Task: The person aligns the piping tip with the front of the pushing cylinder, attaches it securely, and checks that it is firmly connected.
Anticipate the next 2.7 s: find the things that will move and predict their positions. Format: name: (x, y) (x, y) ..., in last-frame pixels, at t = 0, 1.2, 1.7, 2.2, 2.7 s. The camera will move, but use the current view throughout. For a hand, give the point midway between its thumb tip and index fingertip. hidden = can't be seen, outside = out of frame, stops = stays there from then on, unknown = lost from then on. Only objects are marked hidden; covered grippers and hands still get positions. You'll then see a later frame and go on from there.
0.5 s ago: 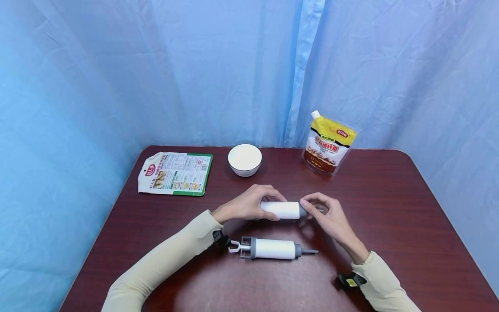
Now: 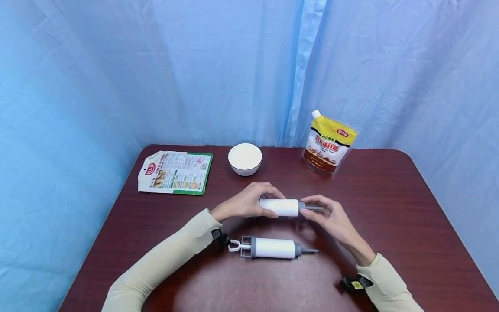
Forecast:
white piping cylinder with grey tip: (282, 207) (283, 205) (282, 202) (281, 198) (281, 194)
left hand: (284, 208) (285, 206) (283, 202) (284, 198) (283, 194)
right hand: (305, 206) (303, 203) (301, 201) (301, 197) (300, 192)

